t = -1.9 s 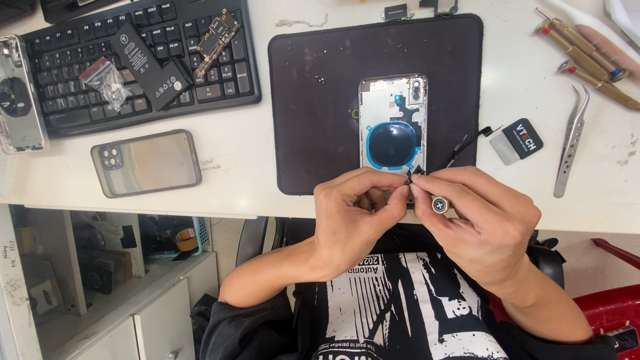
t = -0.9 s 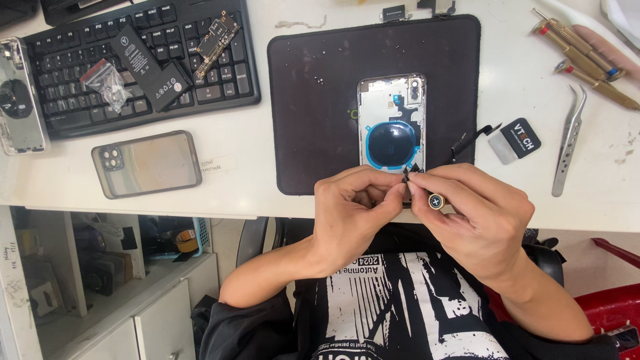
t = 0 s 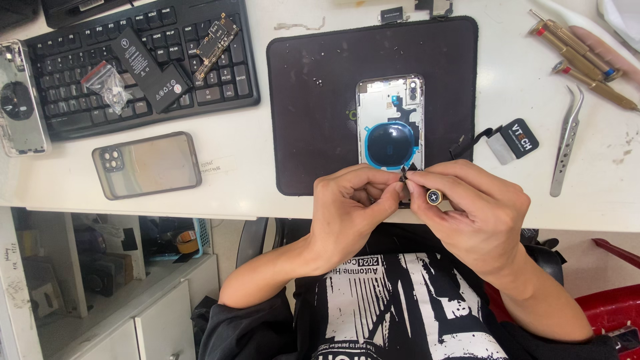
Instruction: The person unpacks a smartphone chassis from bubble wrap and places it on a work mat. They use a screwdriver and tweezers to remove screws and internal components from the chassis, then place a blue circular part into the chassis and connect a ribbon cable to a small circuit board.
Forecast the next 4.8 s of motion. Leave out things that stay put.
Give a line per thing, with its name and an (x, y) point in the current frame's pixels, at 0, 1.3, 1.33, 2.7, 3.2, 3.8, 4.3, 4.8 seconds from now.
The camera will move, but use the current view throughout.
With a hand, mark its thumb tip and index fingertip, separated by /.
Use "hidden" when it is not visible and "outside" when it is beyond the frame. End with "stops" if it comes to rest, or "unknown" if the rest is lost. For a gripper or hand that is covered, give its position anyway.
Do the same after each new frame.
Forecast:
gold precision screwdriver: (434, 198) (432, 188) (432, 188) (611, 140) (559, 137) stops
curved metal tweezers: (567, 141) (567, 141) (567, 141) (567, 141) (570, 119) (569, 159) (594, 124) (596, 133)
black flex cable assembly: (452, 156) (470, 150) (469, 150) (455, 179) (446, 180) (447, 174) (448, 162) (455, 171)
smartphone chassis with blue ring: (390, 140) (390, 140) (390, 140) (390, 140) (377, 142) (376, 146) (375, 143) (368, 139)
left hand: (399, 187)/(405, 180) (399, 186)/(404, 177) (399, 185)/(404, 177) (424, 160)/(417, 151) (415, 203)/(421, 169) (405, 220)/(396, 175) (401, 205)/(421, 177) (405, 204)/(408, 169)
right hand: (412, 181)/(415, 169) (411, 177)/(415, 164) (411, 176)/(415, 164) (600, 151)/(610, 128) (574, 153)/(581, 135) (504, 149)/(543, 114) (517, 119)/(533, 94) (518, 124)/(530, 98)

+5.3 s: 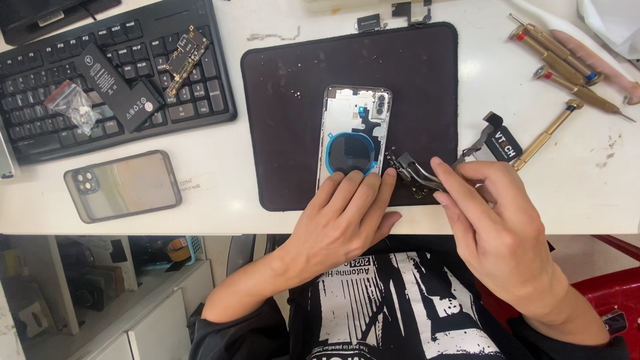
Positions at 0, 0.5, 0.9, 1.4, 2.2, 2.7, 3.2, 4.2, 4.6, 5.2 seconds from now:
curved metal tweezers: (452, 190) (437, 189) (434, 187) (434, 185) (428, 182) (424, 181) stops
black flex cable assembly: (432, 180) (416, 170) (414, 168) (413, 169) (411, 167) stops
smartphone chassis with blue ring: (353, 150) (349, 143) stops
right hand: (441, 193)/(439, 159) (419, 190)/(421, 165) (420, 185)/(422, 164) (421, 186)/(422, 163) (417, 178)/(420, 169) (414, 174)/(419, 171) (412, 173)/(419, 174) (414, 175)/(421, 173) stops

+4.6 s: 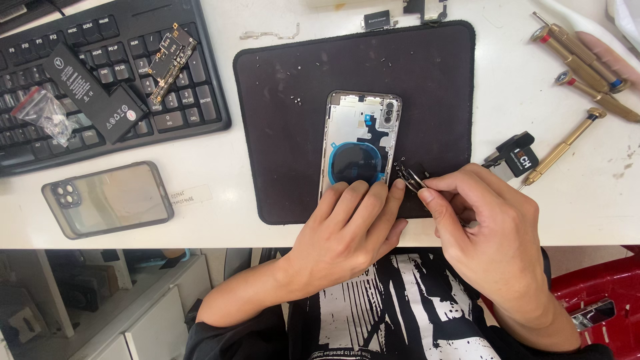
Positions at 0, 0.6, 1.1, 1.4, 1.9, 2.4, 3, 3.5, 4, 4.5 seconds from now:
curved metal tweezers: (435, 198) (436, 198) (511, 209) (531, 174) (518, 118) (529, 200) (469, 221) (468, 222) (467, 220) (463, 218)
black flex cable assembly: (419, 175) (421, 175) (447, 193) (444, 199) (471, 184) (458, 177) (456, 179) stops
left hand: (402, 221)/(396, 180) (402, 221)/(397, 179) (399, 212)/(399, 177) (393, 210)/(403, 176) (406, 220)/(409, 192) (393, 238)/(414, 211) (401, 228)/(408, 211) (403, 228)/(408, 212) (417, 240)/(420, 211) (415, 239)/(417, 208)
right hand: (424, 189)/(431, 185) (423, 190)/(430, 185) (474, 187)/(502, 171) (477, 161)/(509, 129) (478, 128)/(478, 110) (498, 195)/(503, 160) (455, 234)/(450, 217) (458, 232)/(450, 219) (459, 235)/(449, 218) (457, 232)/(442, 214)

